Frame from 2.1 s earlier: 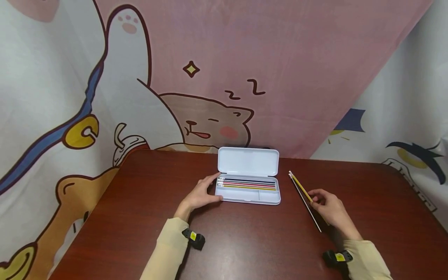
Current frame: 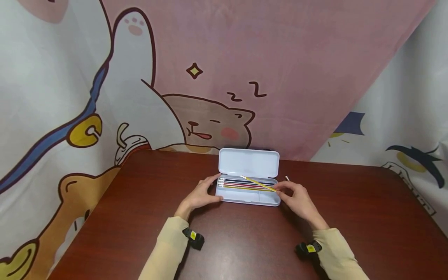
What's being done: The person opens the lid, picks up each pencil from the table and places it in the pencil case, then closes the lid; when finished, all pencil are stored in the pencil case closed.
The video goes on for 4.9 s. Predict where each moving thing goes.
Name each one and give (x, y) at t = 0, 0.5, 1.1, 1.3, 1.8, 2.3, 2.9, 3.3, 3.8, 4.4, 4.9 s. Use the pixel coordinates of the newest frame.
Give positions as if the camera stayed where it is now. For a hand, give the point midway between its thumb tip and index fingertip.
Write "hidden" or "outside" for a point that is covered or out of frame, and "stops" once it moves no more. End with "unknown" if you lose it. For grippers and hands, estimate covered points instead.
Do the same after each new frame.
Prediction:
yellow pencil: (266, 187) (254, 185) (247, 184) (246, 184) hidden hidden hidden hidden hidden hidden hidden
black pencil: (303, 205) (303, 205) (303, 205) (303, 205) (303, 205) (303, 205) (304, 205) (305, 202) (306, 199) (304, 196) (290, 194)
right hand: (281, 191) (268, 187) (260, 187) (268, 185) (288, 192) (307, 198) (310, 204) (311, 203) (314, 201) (316, 199) (305, 200)

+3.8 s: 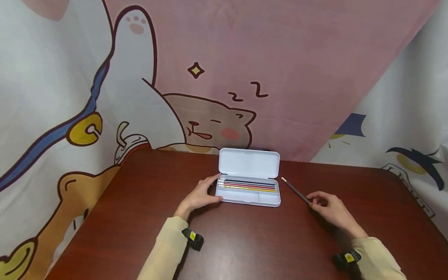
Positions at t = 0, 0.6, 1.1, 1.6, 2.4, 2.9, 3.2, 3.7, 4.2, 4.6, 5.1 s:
black pencil: (306, 200) (304, 197) (290, 195) (277, 193) (258, 184) (248, 180) (247, 180) (247, 181) hidden hidden hidden
right hand: (314, 202) (316, 200) (305, 201) (291, 197) (273, 186) (261, 181) (257, 181) (261, 175) (276, 160) (285, 157) (282, 161)

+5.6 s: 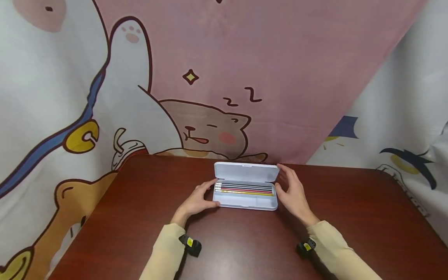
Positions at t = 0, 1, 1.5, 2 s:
right hand: (282, 175) (287, 195) (281, 202) (278, 203)

